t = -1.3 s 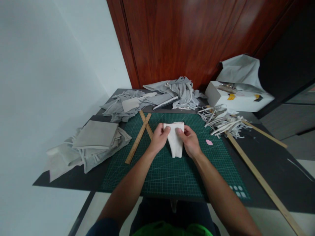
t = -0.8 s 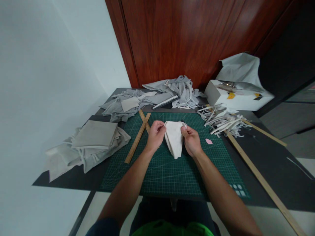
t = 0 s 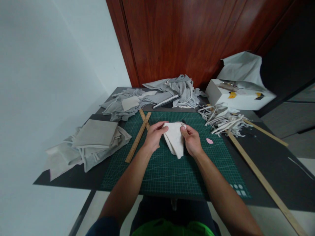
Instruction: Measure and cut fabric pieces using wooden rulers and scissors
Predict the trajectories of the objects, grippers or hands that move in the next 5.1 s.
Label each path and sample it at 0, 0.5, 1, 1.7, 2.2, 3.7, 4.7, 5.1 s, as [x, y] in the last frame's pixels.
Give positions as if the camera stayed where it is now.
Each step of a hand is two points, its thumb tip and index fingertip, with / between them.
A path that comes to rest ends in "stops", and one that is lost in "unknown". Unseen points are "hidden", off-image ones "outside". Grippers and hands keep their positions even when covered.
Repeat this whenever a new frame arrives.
cream folded fabric piece: [175, 138] [176, 136] [172, 141] [176, 140] [178, 138] [112, 139] [95, 139] [98, 138]
left hand: [170, 127]/[168, 123] [168, 124]/[165, 125] [164, 122]/[161, 122] [173, 137]/[169, 121] [168, 134]/[172, 135] [107, 142]/[112, 123] [88, 135]/[93, 131] [90, 135]/[93, 125]
right hand: [181, 127]/[177, 129] [184, 126]/[184, 126] [177, 133]/[172, 132] [178, 128]/[176, 128] [180, 126]/[178, 128] [122, 140]/[122, 122] [104, 136]/[106, 132] [100, 140]/[109, 130]

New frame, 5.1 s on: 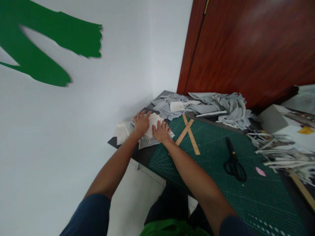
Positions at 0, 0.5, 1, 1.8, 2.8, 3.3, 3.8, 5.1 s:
short wooden ruler: [182, 136] [182, 136] [185, 129] [180, 127] [175, 131] stops
short wooden ruler: [191, 134] [191, 134] [191, 131] [183, 123] [180, 127] stops
black scissors: [234, 161] [234, 161] [234, 161] [242, 156] [256, 162] stops
black and white fabric piece: [211, 114] [211, 114] [211, 114] [211, 114] [214, 110] [215, 110] [225, 131] [210, 129]
left hand: [148, 119]/[151, 113] [157, 123]/[161, 120] [195, 135]/[195, 132] [187, 135]/[188, 133] [207, 118]/[209, 112] [208, 115]/[209, 117] [221, 148]/[223, 148] [203, 124]/[206, 126]
right hand: [153, 126]/[158, 121] [168, 127]/[168, 124] [199, 138]/[199, 134] [228, 152]/[227, 147] [219, 145]/[216, 138] [219, 145]/[216, 137] [228, 137]/[223, 137] [239, 137]/[236, 138]

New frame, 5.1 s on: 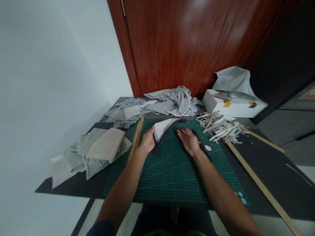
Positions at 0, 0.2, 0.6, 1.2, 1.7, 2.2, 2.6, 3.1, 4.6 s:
black and white fabric piece: [164, 129] [167, 137] [167, 138] [169, 137] [170, 142] [171, 140] [170, 141] [170, 143] [173, 149]
left hand: [156, 127]/[160, 126] [164, 130]/[167, 131] [161, 135]/[162, 136] [173, 145]/[176, 137] [166, 155]/[166, 138] [162, 149]/[161, 142] [169, 143]/[163, 142] [165, 150]/[164, 141] [155, 162]/[155, 159]
right hand: [186, 129]/[185, 130] [175, 134]/[176, 131] [176, 144]/[173, 138] [174, 145]/[172, 134] [181, 143]/[177, 135] [186, 145]/[180, 135] [183, 146]/[175, 137] [177, 155]/[174, 146] [197, 158]/[190, 151]

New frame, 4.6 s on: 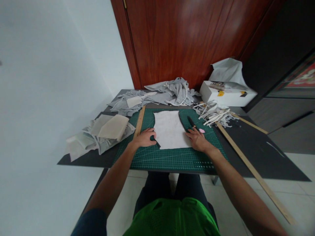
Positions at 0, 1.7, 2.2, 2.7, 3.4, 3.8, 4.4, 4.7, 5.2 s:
black and white fabric piece: [170, 130] [166, 130] [171, 127] [169, 146] stops
right hand: [191, 139]/[185, 134] [186, 141]/[178, 132] [190, 124]/[186, 128] [181, 127]/[182, 133] [180, 131]/[181, 123] [181, 124]/[180, 120] [182, 125]/[180, 123] [182, 125]/[180, 123] [183, 124]/[184, 123]

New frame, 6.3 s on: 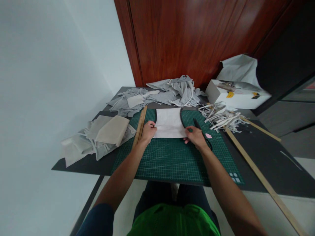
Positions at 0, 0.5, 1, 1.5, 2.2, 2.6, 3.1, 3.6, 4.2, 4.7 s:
short wooden ruler: [138, 129] [138, 129] [140, 127] [151, 130] [169, 135] [172, 140] [169, 144] [170, 146] [172, 149] [172, 150]
black and white fabric piece: [169, 124] [165, 129] [168, 127] [169, 128] [172, 128] [168, 131] [168, 133] [169, 133] [168, 134] [166, 136]
left hand: [156, 129]/[156, 126] [156, 139]/[160, 135] [146, 131]/[147, 129] unknown
right hand: [185, 131]/[183, 131] [183, 133]/[181, 131] [170, 139]/[170, 141] [172, 142]/[171, 141] [176, 141]/[174, 145] [176, 145]/[177, 141] [175, 141]/[176, 144] [173, 144]/[172, 143] [174, 144]/[171, 139] [177, 147]/[172, 143]

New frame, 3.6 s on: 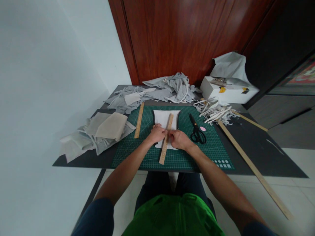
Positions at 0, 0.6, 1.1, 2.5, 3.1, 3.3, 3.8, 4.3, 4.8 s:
short wooden ruler: [166, 138] [169, 141] [169, 142] [184, 147] [184, 142] [184, 137] [184, 138] [179, 140] [176, 140]
left hand: [165, 132]/[165, 136] [152, 139]/[159, 137] [150, 137]/[150, 138] [153, 139]/[150, 140] [154, 137]/[162, 132] [155, 133]/[161, 129] [155, 136]/[154, 136] [156, 141]/[155, 140] [156, 141]/[162, 138]
right hand: [170, 137]/[169, 137] [170, 137]/[167, 134] [174, 140]/[169, 137] [174, 143]/[178, 139] [178, 136]/[179, 133] [177, 132]/[179, 129] [170, 138]/[171, 138] [163, 140]/[163, 142] [181, 142]/[178, 139]

